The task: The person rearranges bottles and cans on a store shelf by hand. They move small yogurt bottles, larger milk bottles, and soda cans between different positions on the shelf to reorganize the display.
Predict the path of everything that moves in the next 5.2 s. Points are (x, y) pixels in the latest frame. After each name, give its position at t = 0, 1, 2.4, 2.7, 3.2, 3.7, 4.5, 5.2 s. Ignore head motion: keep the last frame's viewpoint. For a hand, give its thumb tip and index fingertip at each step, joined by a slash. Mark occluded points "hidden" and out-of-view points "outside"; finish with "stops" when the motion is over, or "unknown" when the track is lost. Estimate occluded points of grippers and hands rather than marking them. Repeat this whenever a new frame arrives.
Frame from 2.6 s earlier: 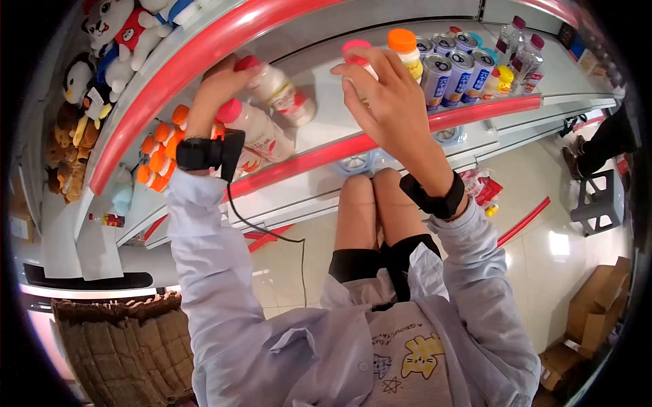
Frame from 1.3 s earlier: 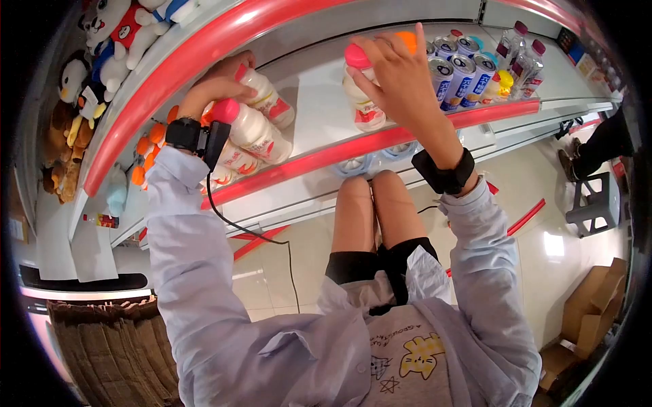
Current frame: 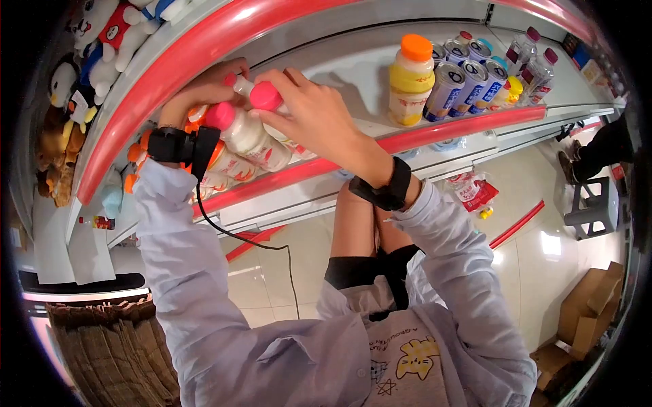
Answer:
white milk bottle with pink cap: (283, 120) (288, 119) (288, 119) (288, 119) (288, 119) (295, 123) (292, 126) (269, 101)
white milk bottle with pink cap: (251, 137) (248, 140) (245, 139) (246, 138) (246, 141) (238, 132) stops
yellow milk bottle with orange cap: (412, 81) (412, 81) (412, 81) (412, 81) (412, 81) (409, 84) (330, 107) (336, 110)
left hand: (243, 103)/(245, 76) (232, 95)/(227, 65) (230, 137)/(216, 113) (230, 135)/(215, 117) (229, 132)/(214, 111) (287, 103)/(277, 80) (286, 104)/(277, 85) (304, 84)/(297, 60)
right hand: (257, 115)/(264, 84) (284, 93)/(274, 100) (283, 93)/(279, 96) (286, 98)/(283, 97) (306, 87)/(297, 92) (402, 50)/(418, 37) (294, 92)/(328, 66) (395, 73)/(404, 51)

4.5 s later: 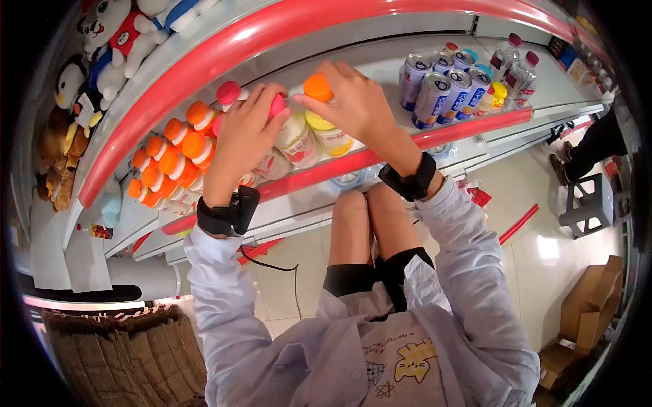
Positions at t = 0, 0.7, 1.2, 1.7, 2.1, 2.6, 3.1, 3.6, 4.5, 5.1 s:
white milk bottle with pink cap: (293, 133) (273, 108) stops
yellow milk bottle with orange cap: (327, 116) (334, 117) (332, 123) stops
blue and white drink can: (432, 99) (432, 99) (427, 99) (364, 117) stops
blue and white drink can: (414, 80) (414, 80) (414, 80) (414, 80) (414, 80) (388, 84) (366, 82) (357, 82) (365, 82) (365, 81)
left hand: (288, 112)/(280, 95) (306, 93)/(299, 72) (361, 77)/(343, 76) (364, 70)/(346, 74) (363, 80)/(348, 84) (348, 93)/(347, 88) (349, 93)/(347, 87) (351, 92)/(351, 78) (349, 95)/(350, 84) (349, 95)/(350, 84)
right hand: (295, 101)/(326, 78) (385, 83)/(393, 63) (414, 89)/(430, 71) (348, 118)/(368, 85) (406, 71)/(418, 52) (374, 77)/(384, 57) (380, 69)/(366, 83) (371, 75)/(358, 91) (365, 146)/(380, 123) (453, 85)/(464, 65)

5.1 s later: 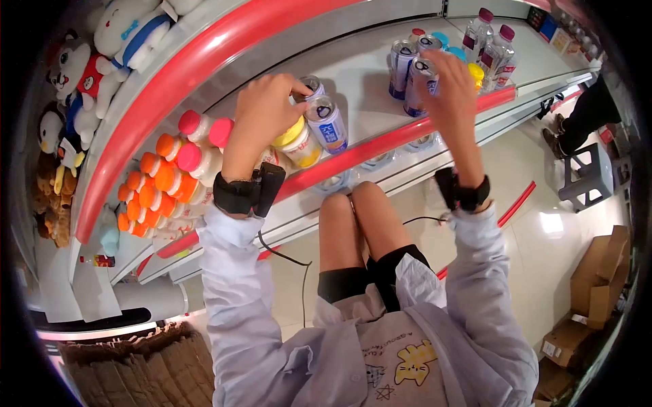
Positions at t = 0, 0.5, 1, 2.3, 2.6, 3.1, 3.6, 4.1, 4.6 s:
blue and white drink can: (419, 86) (414, 89) (355, 110) stops
blue and white drink can: (401, 67) (401, 67) (401, 67) (351, 72) (344, 74) (335, 78) stops
blue and white drink can: (444, 79) (444, 79) (444, 79) (444, 79) (444, 79) (444, 79) (444, 80) (397, 96) (385, 100)
right hand: (416, 76)/(426, 51) (407, 83)/(424, 58) (347, 124)/(362, 88) (357, 55)/(354, 61) (361, 64)/(353, 82) (363, 83)/(354, 79) (437, 73)/(453, 57) (386, 89)/(407, 64) (388, 75)/(391, 78)

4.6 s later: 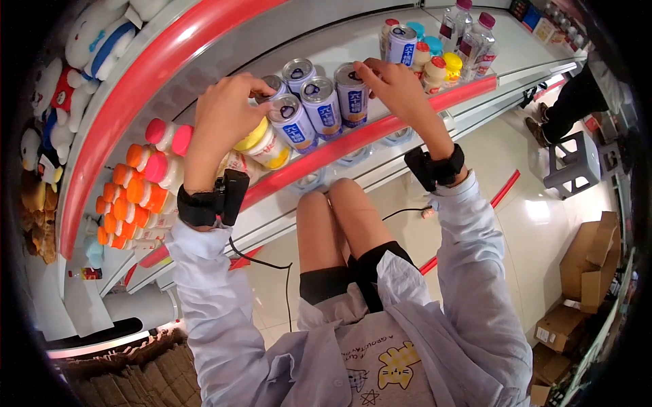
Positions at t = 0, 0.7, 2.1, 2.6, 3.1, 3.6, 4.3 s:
blue and white drink can: (400, 48) (377, 55) (331, 60) stops
left hand: (266, 106)/(267, 92) (267, 106)/(268, 93) (288, 68)/(275, 54) (307, 72)/(291, 75) (290, 72)/(292, 74) stops
right hand: (356, 68)/(360, 71) (362, 45)/(382, 26) (353, 124)/(349, 87) (350, 123)/(352, 90) stops

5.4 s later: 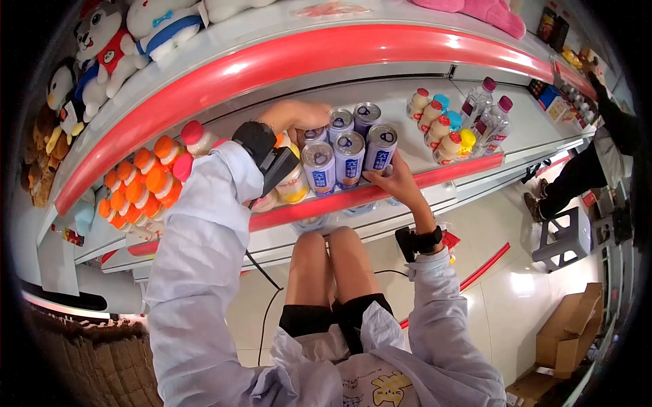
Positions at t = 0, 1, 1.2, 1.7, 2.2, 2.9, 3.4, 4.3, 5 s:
small yogurt bottle with red cap: (448, 148) (448, 148) (447, 148) (398, 158) stops
small yogurt bottle with red cap: (437, 131) (437, 131) (437, 131) (437, 131) (437, 131) (437, 131) (431, 133) (396, 130) (417, 154)
left hand: (331, 123)/(330, 123) (339, 168)/(349, 108) (340, 169)/(351, 110) (334, 173)/(348, 107) stops
right hand: (366, 175)/(375, 142) (423, 158)/(428, 131) (450, 142)/(452, 127) (397, 156)/(396, 139) (413, 161)/(410, 130) (412, 153)/(411, 134) (430, 126)/(435, 117) (394, 124)/(389, 118) (417, 150)/(406, 126)

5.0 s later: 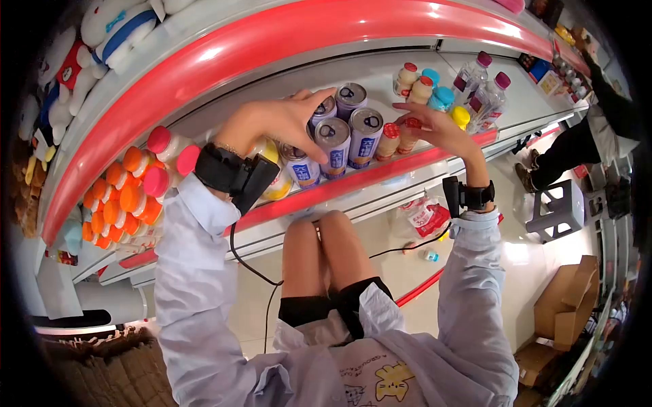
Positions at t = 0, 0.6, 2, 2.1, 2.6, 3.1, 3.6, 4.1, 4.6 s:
small yogurt bottle with red cap: (409, 135) (387, 105) (378, 112) stops
small yogurt bottle with red cap: (420, 91) (420, 91) (382, 91) (373, 94) stops
small yogurt bottle with red cap: (405, 78) (405, 78) (405, 78) (405, 78) (405, 78) (403, 80) (406, 131) stops
small bottle with yellow cap: (458, 118) (458, 118) (458, 118) (458, 118) (458, 118) (458, 118) (458, 118) (458, 118) (444, 122)
right hand: (408, 131)/(395, 105) (383, 107)/(381, 94) (376, 94)/(378, 84) (368, 96)/(367, 85) (368, 98)/(361, 85) (406, 70)/(401, 58) (415, 123)/(402, 111) (424, 126)/(417, 111) (445, 126)/(442, 107)

